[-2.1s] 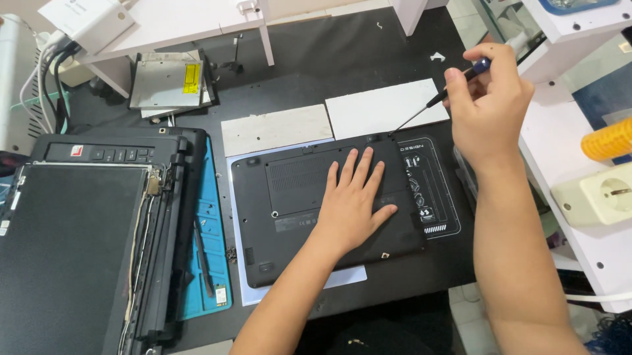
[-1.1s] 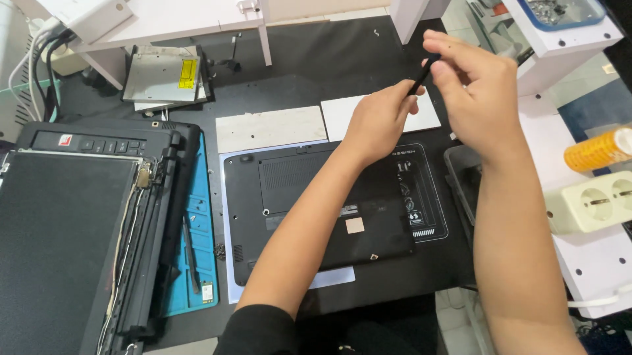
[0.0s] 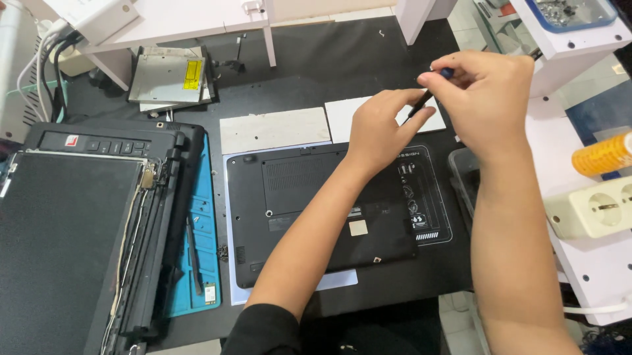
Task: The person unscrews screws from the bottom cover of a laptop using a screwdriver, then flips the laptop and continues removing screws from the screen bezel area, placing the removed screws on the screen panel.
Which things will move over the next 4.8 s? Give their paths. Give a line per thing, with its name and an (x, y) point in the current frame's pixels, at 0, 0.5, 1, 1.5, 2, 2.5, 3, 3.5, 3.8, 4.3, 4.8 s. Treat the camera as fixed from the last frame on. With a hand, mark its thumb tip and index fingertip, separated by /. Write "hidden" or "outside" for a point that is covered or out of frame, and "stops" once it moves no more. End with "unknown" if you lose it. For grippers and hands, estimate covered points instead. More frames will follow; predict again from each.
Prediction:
screwdriver with black and blue handle: (420, 103) (413, 98) (409, 103) (459, 118) (464, 103) (469, 108) (449, 165) (454, 163) (454, 165) (452, 164) (444, 189)
clump of screws on a small magnet: (223, 252) (223, 252) (223, 252) (223, 252) (223, 252) (223, 252) (223, 252) (223, 252) (223, 250) (222, 245) (221, 239)
left hand: (430, 109)/(427, 91) (414, 106)/(417, 93) (400, 117)/(406, 106) (380, 169)/(380, 141) (383, 166)/(383, 142) (384, 163)/(380, 160) (195, 244)/(190, 244) (186, 257)/(186, 241) (204, 274)/(201, 255) (215, 267)/(208, 253) (217, 254)/(203, 239)
right hand: (429, 75)/(434, 61) (414, 77)/(428, 66) (410, 87)/(424, 84) (465, 79)/(479, 83) (493, 64)/(502, 71) (506, 75)/(512, 79) (476, 149)/(465, 152) (473, 151)/(465, 154) (471, 153)/(463, 162) (473, 152)/(465, 156) (452, 162)/(446, 168)

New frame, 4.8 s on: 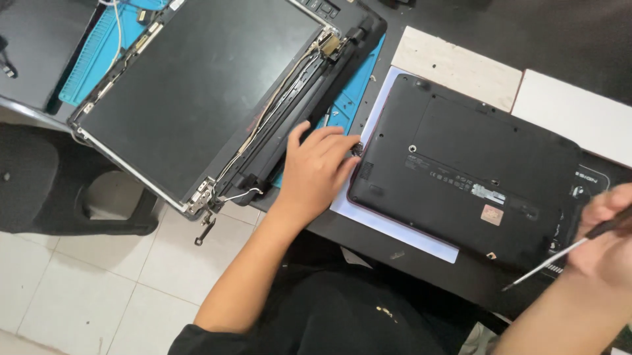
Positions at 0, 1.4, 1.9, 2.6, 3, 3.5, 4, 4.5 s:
screwdriver with black and blue handle: (597, 231) (527, 206) (529, 206) (528, 211) (523, 217) (521, 208) (525, 213) (523, 222)
clump of screws on a small magnet: (357, 149) (483, 199) (486, 200) (487, 197) (486, 198) (485, 204) stops
left hand: (358, 160)/(359, 139) (486, 201)/(494, 181) (486, 204)/(490, 189) (479, 192)/(491, 184) (478, 202)/(489, 191) (478, 207)/(491, 197) stops
right hand: outside/(621, 212) (497, 206)/(490, 192) (497, 205)/(489, 195) (493, 204)/(507, 187) (499, 202)/(509, 193) (496, 210)/(509, 202) (497, 210)/(509, 207) (497, 207)/(505, 200)

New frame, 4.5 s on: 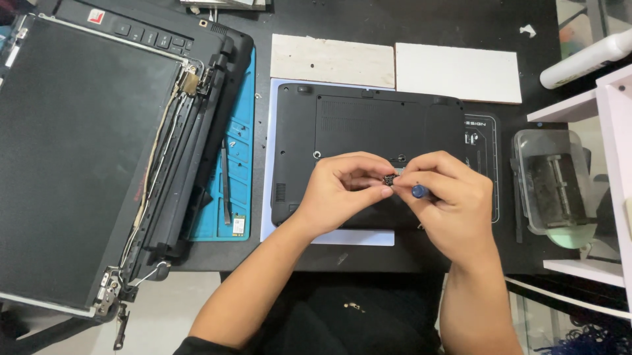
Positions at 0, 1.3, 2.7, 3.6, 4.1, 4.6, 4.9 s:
screwdriver with black and blue handle: (422, 193) (418, 176) (496, 216) (465, 225) (495, 246) (538, 254) (536, 247)
clump of screws on a small magnet: (389, 179) (385, 175) (233, 159) stops
tiny screw: hidden hidden hidden (433, 215) (409, 219) (409, 227) (411, 226)
left hand: (386, 190)/(390, 173) (381, 182)/(384, 170) (414, 230)/(405, 205) (429, 226)/(431, 224) (409, 225)/(414, 223) (403, 229)/(410, 221) (403, 229)/(410, 222)
right hand: (397, 185)/(400, 177) (399, 182)/(395, 173) (446, 221)/(452, 218) (434, 221)/(437, 216) (469, 234)/(467, 221) (588, 262)/outside (595, 254)/outside

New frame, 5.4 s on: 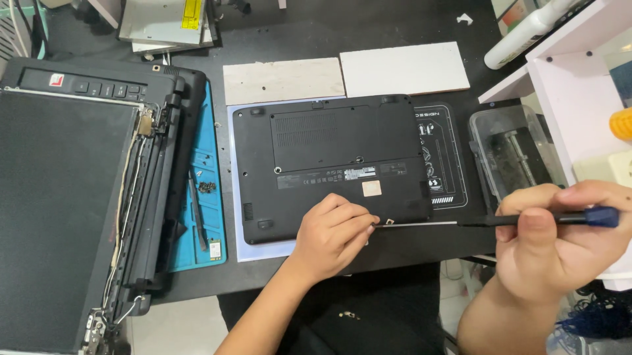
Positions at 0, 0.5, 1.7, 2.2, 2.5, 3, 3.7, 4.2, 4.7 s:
screwdriver with black and blue handle: (486, 221) (484, 218) (486, 213) (479, 210) (474, 195) (505, 181) (472, 197) (476, 197) (468, 195)
tiny screw: (376, 226) (377, 224) (372, 217) (373, 218) (377, 212) (382, 198) (382, 210) stops
left hand: (370, 228)/(373, 220) (371, 229)/(374, 220) (362, 220)/(368, 215) (363, 220)/(368, 217) (366, 220)/(379, 203) (374, 214)/(374, 186) (380, 212)/(376, 210) (376, 209)/(374, 206) (376, 209)/(373, 207)
right hand: (535, 215)/(568, 201) (531, 208)/(566, 198) (550, 204)/(554, 200) (525, 199)/(546, 192) (506, 174)/(560, 167) (558, 173)/(590, 152) (491, 185)/(532, 169) (505, 185)/(550, 171) (486, 178)/(526, 161)

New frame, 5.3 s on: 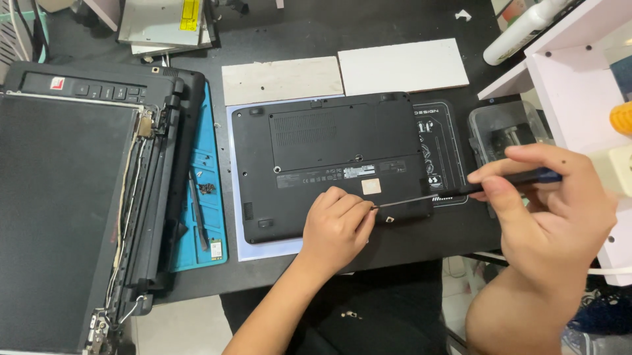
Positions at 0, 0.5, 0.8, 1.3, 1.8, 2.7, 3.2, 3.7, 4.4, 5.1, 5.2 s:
screwdriver with black and blue handle: (464, 189) (445, 196) (481, 172) (473, 26) (459, 32) (457, 44) (456, 31) (453, 21) (451, 23) (459, 26) (463, 26)
tiny screw: (376, 207) (377, 209) (395, 186) (428, 72) (429, 68) hidden hidden hidden hidden hidden hidden
left hand: (374, 209)/(371, 207) (376, 211)/(370, 208) (396, 220)/(373, 182) (421, 170)/(399, 113) (422, 171)/(401, 114) (471, 40)/(465, 28) (466, 33)/(463, 17) (453, 32)/(450, 23) (451, 34)/(453, 22) (451, 37)/(456, 5) (447, 30)/outside
right hand: (486, 175)/(519, 149) (457, 184)/(492, 152) (507, 153)/(554, 116) outside outside (473, 5)/outside outside outside outside outside outside

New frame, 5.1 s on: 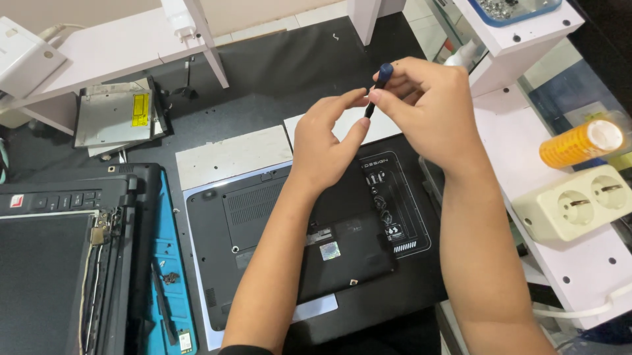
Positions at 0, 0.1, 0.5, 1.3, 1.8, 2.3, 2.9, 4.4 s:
screwdriver with black and blue handle: (370, 108) (373, 109) (420, 125) (377, 178) (373, 186) hidden hidden hidden
closed black laptop: (288, 243) (288, 243) (288, 243) (288, 243) (288, 252) (290, 250) (297, 257) (399, 212)
left hand: (363, 121)/(362, 93) (357, 118)/(356, 89) (344, 105)/(347, 91) (181, 270)/(170, 256) (227, 301)/(196, 280) (223, 294)/(201, 279) (206, 291)/(178, 266) (301, 193)/(307, 178)
right hand: (375, 92)/(379, 79) (380, 87)/(385, 75) (403, 133)/(401, 132) (364, 177)/(375, 155) (354, 213)/(374, 192) (356, 226)/(358, 190) (371, 237)/(368, 193) (529, 225)/(532, 187)

